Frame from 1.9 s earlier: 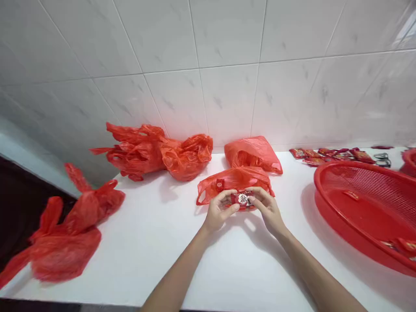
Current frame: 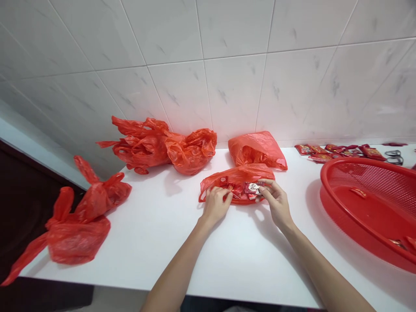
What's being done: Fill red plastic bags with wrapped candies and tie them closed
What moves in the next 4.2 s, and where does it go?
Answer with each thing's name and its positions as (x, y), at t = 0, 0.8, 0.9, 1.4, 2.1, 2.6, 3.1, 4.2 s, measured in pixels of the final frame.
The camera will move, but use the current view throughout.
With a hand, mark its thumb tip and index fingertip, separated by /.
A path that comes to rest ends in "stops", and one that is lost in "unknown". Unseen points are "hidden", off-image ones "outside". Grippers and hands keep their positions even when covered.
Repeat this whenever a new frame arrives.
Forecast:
dark red candy with white label: (253, 188) (250, 190) (249, 190) (250, 188) (253, 185) (251, 186) (244, 189) (247, 186)
left hand: (230, 194)/(232, 196) (233, 195)/(228, 202) (233, 196)/(229, 205) (232, 193)/(232, 200) (230, 196)/(229, 202) (232, 199)/(230, 204) (236, 200)/(234, 206) (243, 191)/(242, 204)
right hand: (258, 186)/(258, 182) (255, 187)/(254, 184) (254, 188)/(255, 184) (254, 188)/(254, 183) (256, 188)/(259, 183) (252, 189)/(250, 185) (246, 195)/(246, 194) (250, 192)/(249, 193)

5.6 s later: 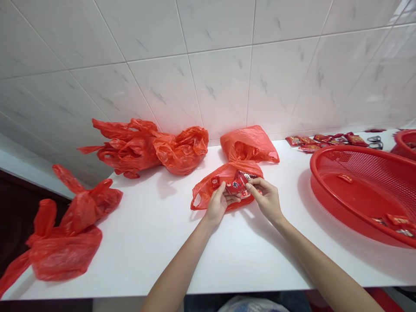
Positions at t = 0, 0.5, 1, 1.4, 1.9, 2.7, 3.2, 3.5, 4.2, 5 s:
dark red candy with white label: (246, 177) (246, 175) (245, 177) (244, 178) (242, 180) (242, 180) (245, 179) (244, 180) (242, 183) (240, 183)
left hand: (227, 181)/(238, 189) (234, 193)/(236, 184) (238, 192)/(230, 179) (237, 190)/(235, 184) (240, 191)/(239, 187) (228, 185)/(228, 189) (219, 187)/(218, 180) (219, 190)/(219, 184) (213, 188)/(213, 191) (234, 187)/(234, 196)
right hand: (246, 184)/(247, 186) (249, 184)/(246, 183) (240, 189)/(240, 189) (240, 190)/(240, 191) (242, 189)/(241, 189) (244, 187)/(242, 188) (247, 184)/(246, 186) (246, 186)/(245, 188) (244, 189)/(242, 191) (240, 190)/(239, 193)

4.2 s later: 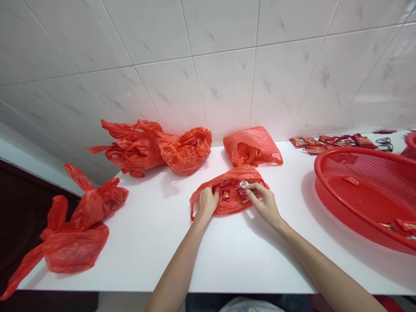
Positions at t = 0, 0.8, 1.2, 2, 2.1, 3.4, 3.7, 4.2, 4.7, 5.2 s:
left hand: (216, 188)/(216, 191) (236, 188)/(236, 197) (236, 186)/(237, 193) (237, 189)/(237, 190) (238, 190)/(239, 192) (225, 195)/(223, 187) (226, 197)/(231, 190) (232, 198)/(238, 187) (236, 196)/(240, 192) (232, 191)/(236, 187)
right hand: (246, 190)/(244, 192) (242, 191)/(242, 194) (243, 190)/(244, 195) (243, 190)/(243, 194) (244, 189)/(243, 194) (247, 188)/(248, 190) (247, 189)/(246, 191) (248, 189)/(246, 185) stops

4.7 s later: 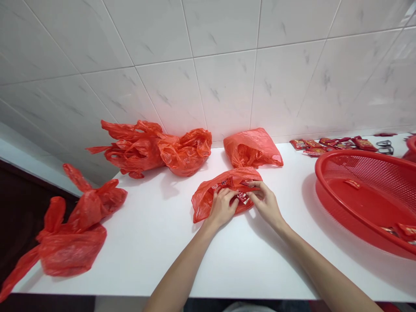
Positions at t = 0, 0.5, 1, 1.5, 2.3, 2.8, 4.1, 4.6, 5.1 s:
red plastic bag with candies: (227, 192) (227, 192) (229, 192) (231, 194) (238, 197) (240, 205) (277, 230) (270, 239) (242, 212)
left hand: (236, 198)/(241, 194) (232, 193)/(237, 189) (234, 195)/(239, 190) (217, 188)/(219, 195) (200, 211)/(204, 204) (174, 177)/(175, 174) (223, 152)/(226, 152) (262, 157)/(259, 163) (226, 135)/(224, 141)
right hand: (249, 192)/(248, 185) (249, 193)/(247, 185) (250, 192)/(247, 185) (247, 201)/(239, 197) (265, 177)/(268, 185) (286, 151)/(286, 156) (293, 147)/(291, 146) (260, 158)/(257, 153) (248, 167)/(246, 175)

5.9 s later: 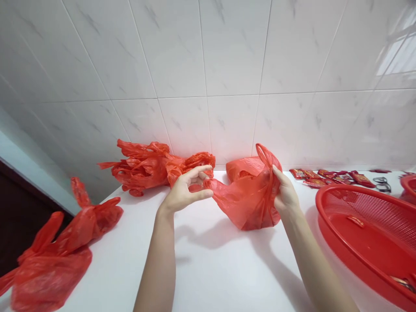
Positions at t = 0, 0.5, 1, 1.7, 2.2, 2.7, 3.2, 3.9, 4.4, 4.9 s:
red plastic bag with candies: (250, 202) (241, 208) (232, 217) (234, 220) (236, 224) (237, 227) (236, 227) (237, 227) (237, 220) (244, 221)
left hand: (215, 192)/(213, 169) (211, 177)/(209, 175) (232, 181)/(228, 180) (239, 182)/(236, 178) (251, 192)/(250, 190) (245, 188)/(236, 197) (244, 186)/(240, 189) (245, 187)/(243, 179) (217, 171)/(215, 168) (206, 179)/(205, 167)
right hand: (271, 164)/(269, 168) (272, 164)/(266, 169) (254, 176)/(256, 185) (248, 183)/(246, 189) (248, 184)/(245, 186) (254, 182)/(255, 186) (244, 192)/(243, 200) (249, 190)/(251, 192) (252, 175)/(252, 189) (259, 171)/(264, 191)

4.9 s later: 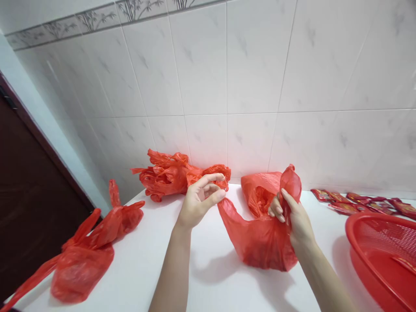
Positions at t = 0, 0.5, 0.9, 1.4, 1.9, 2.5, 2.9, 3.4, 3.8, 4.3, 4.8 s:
red plastic bag with candies: (263, 240) (271, 236) (264, 241) (258, 264) (255, 259) (255, 254) (253, 246) (252, 235) (257, 223) (249, 227) (250, 211)
left hand: (227, 191)/(225, 179) (232, 212)/(233, 194) (236, 214)/(235, 210) (256, 200)/(257, 202) (253, 197)/(252, 202) (248, 215)/(255, 219) (247, 215)/(240, 220) (244, 203)/(252, 208) (238, 191)/(236, 187) (226, 188)/(221, 183) (222, 183)/(216, 180)
right hand: (280, 188)/(285, 210) (288, 185)/(292, 205) (270, 195)/(278, 206) (253, 235)/(258, 237) (246, 210)/(257, 230) (252, 223)/(255, 227) (264, 221)/(259, 219) (261, 202)/(258, 205) (271, 202)/(275, 210) (287, 210)/(297, 220) (288, 202)/(294, 211)

